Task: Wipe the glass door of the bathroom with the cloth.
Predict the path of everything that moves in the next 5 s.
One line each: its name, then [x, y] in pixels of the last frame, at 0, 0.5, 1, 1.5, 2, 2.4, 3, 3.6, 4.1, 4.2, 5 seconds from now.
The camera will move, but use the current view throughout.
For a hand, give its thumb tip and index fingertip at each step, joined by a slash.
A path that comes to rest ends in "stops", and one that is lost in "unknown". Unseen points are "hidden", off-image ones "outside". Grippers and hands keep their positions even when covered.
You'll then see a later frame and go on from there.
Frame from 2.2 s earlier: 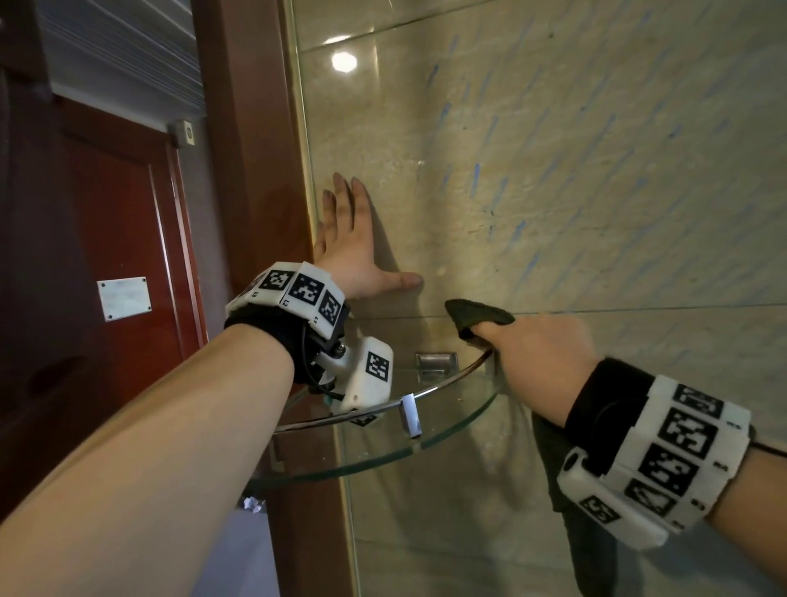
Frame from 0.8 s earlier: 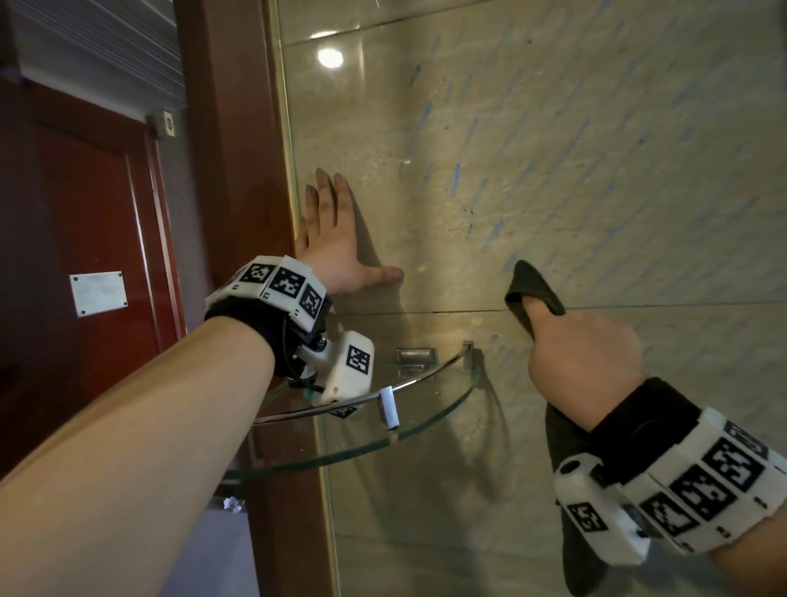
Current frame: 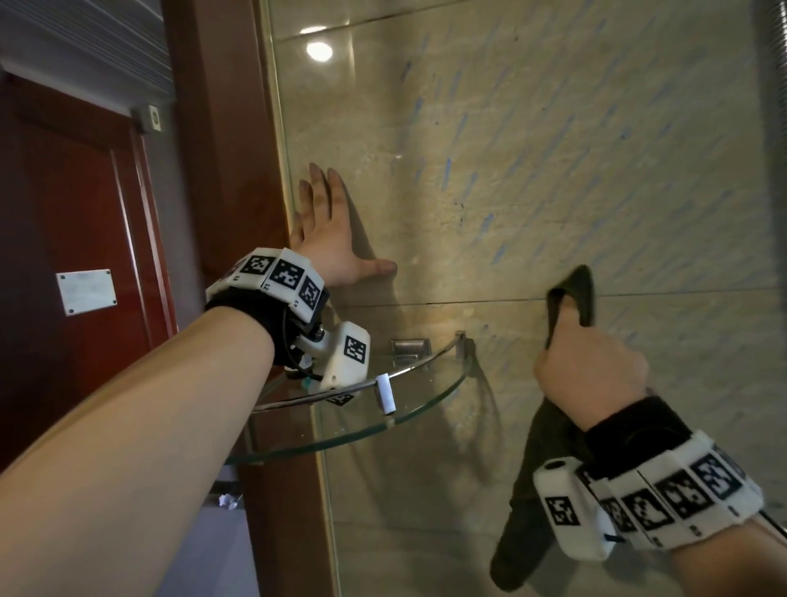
dark green cloth: [548, 437] [556, 446] [535, 425] [532, 372] [524, 357] [565, 397] [583, 441] [640, 423] [514, 407] [510, 392] [497, 394]
left hand: [397, 269]/[330, 173] [396, 270]/[329, 172] [397, 269]/[331, 173] [388, 262]/[329, 166] [432, 143]/[429, 175] [514, 188]/[547, 214] [588, 287]/[595, 312] [620, 329]/[623, 327] [498, 278]/[490, 265] [488, 272]/[487, 265] [477, 281]/[431, 249]
right hand: [553, 338]/[558, 287] [552, 350]/[553, 297] [514, 331]/[516, 270] [513, 252]/[511, 231] [520, 190]/[469, 219] [563, 188]/[502, 220] [587, 251]/[581, 299] [605, 256]/[583, 273] [612, 337]/[639, 292] [609, 351]/[648, 290] [587, 349]/[635, 265]

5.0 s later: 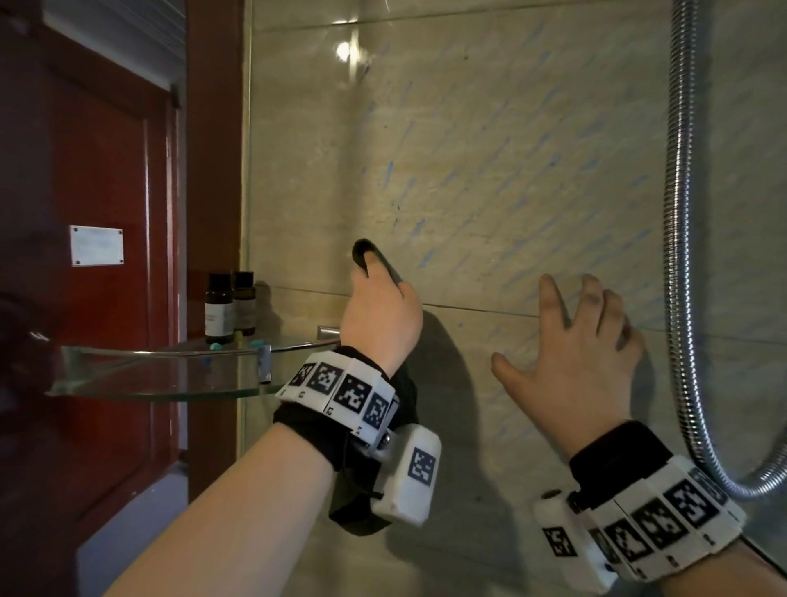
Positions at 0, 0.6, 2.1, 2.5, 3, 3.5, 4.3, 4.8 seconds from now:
dark green cloth: [400, 391] [425, 404] [412, 395] [420, 391] [403, 363] [408, 359] [418, 358] [413, 370]
left hand: [397, 279]/[364, 243] [416, 294]/[396, 259] [411, 300]/[391, 253] [428, 293]/[422, 243] [396, 275]/[378, 226] [408, 274]/[411, 225] [428, 271]/[441, 224] [416, 276]/[419, 229]

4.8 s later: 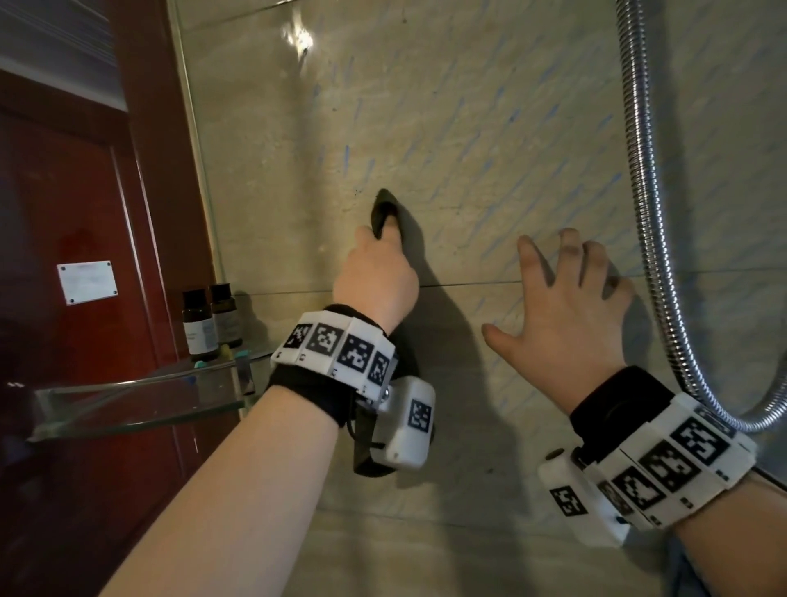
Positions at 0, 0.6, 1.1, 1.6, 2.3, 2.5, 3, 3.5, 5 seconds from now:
dark green cloth: [403, 354] [411, 386] [457, 252] [477, 256] [432, 400] [430, 392] [448, 222] [449, 394] [484, 407]
left hand: [390, 260]/[387, 210] [398, 280]/[402, 236] [442, 288]/[457, 247] [460, 295]/[477, 249] [464, 299]/[495, 262] [444, 287]/[472, 247] [427, 255]/[453, 215] [469, 282]/[499, 243] [494, 293]/[520, 260]
right hand: [491, 334]/[535, 247] [489, 331]/[534, 245] [489, 329]/[530, 242] [491, 329]/[530, 240] [491, 327]/[529, 236] [489, 324]/[530, 236] [487, 322]/[529, 233] [519, 312]/[590, 224] [563, 321]/[637, 229]

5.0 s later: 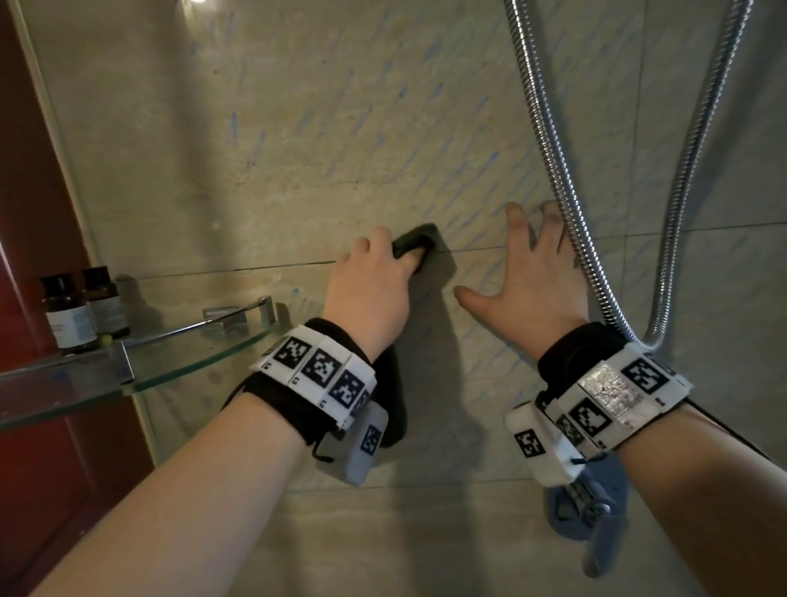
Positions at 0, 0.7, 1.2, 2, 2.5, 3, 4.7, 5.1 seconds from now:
dark green cloth: [389, 375] [328, 356] [215, 333] [187, 293] [197, 295] [171, 266] [177, 357] [182, 363]
left hand: [393, 267]/[418, 235] [261, 200]/[262, 166] [103, 139]/[121, 126] [90, 136]/[90, 98] [122, 143]/[124, 102] [169, 158]/[170, 118] [147, 175]/[153, 129] [178, 177]/[188, 139]
right hand: [457, 290]/[515, 205] [404, 286]/[392, 252] [294, 256]/[290, 220] [289, 241]/[289, 220] [271, 239]/[288, 222] stops

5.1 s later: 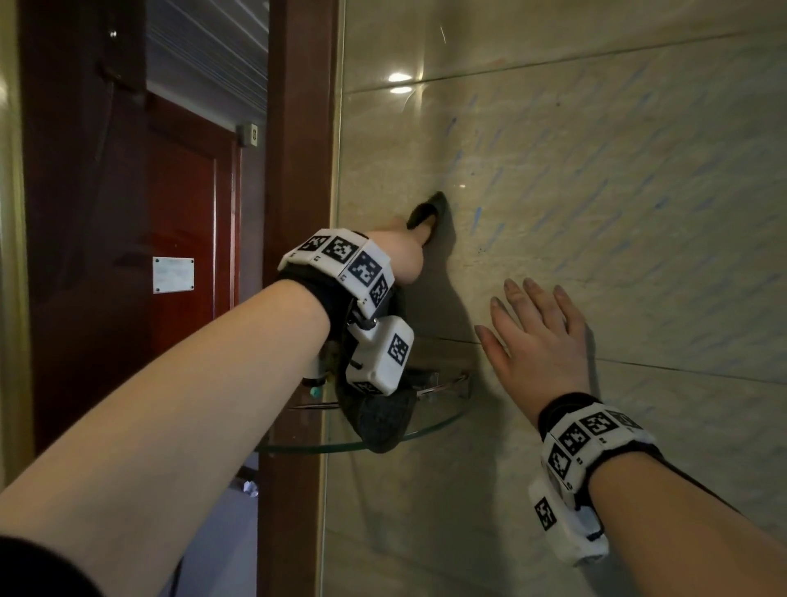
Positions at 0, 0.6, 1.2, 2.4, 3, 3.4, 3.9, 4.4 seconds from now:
dark green cloth: [379, 412] [372, 403] [364, 403] [376, 393] [387, 393] [399, 375] [416, 330] [397, 334]
left hand: [416, 253]/[425, 221] [398, 242]/[438, 210] [391, 239]/[419, 210] [410, 226]/[440, 179] [426, 216]/[450, 169] [421, 209]/[457, 162] [407, 212]/[443, 171] [424, 155]/[397, 170]
right hand: [488, 319]/[501, 301] [489, 321]/[501, 303] [489, 323]/[501, 304] [493, 325]/[499, 310] [506, 337]/[499, 317] [500, 334]/[496, 321] [498, 337]/[498, 315] [491, 329]/[496, 315]

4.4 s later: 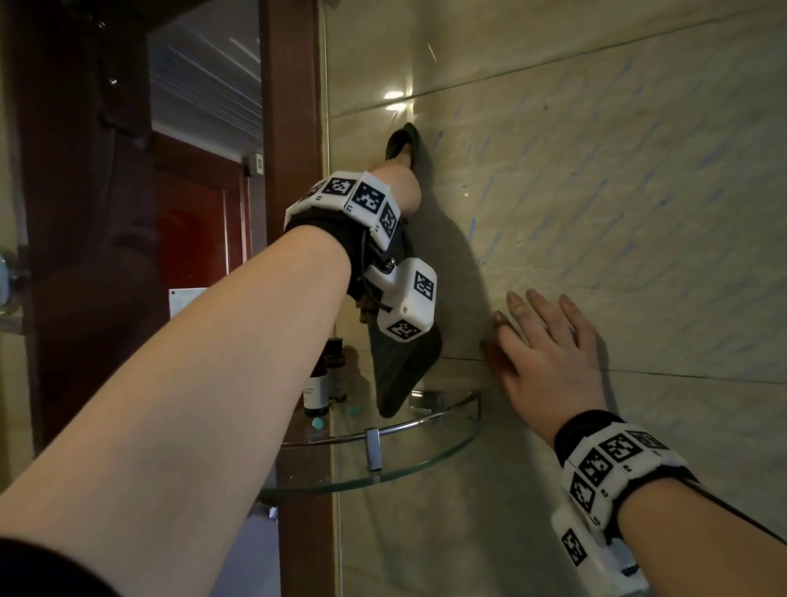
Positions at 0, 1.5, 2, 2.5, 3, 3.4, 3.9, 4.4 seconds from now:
dark green cloth: [401, 354] [406, 375] [377, 325] [377, 346] [394, 323] [374, 333] [398, 302] [367, 324]
left hand: [413, 171]/[388, 188] [410, 197]/[378, 154] [395, 127]/[375, 150] [439, 164]/[468, 123] [425, 147]/[441, 100] [448, 153]/[486, 115] [392, 185]/[421, 144] [401, 212]/[435, 189]

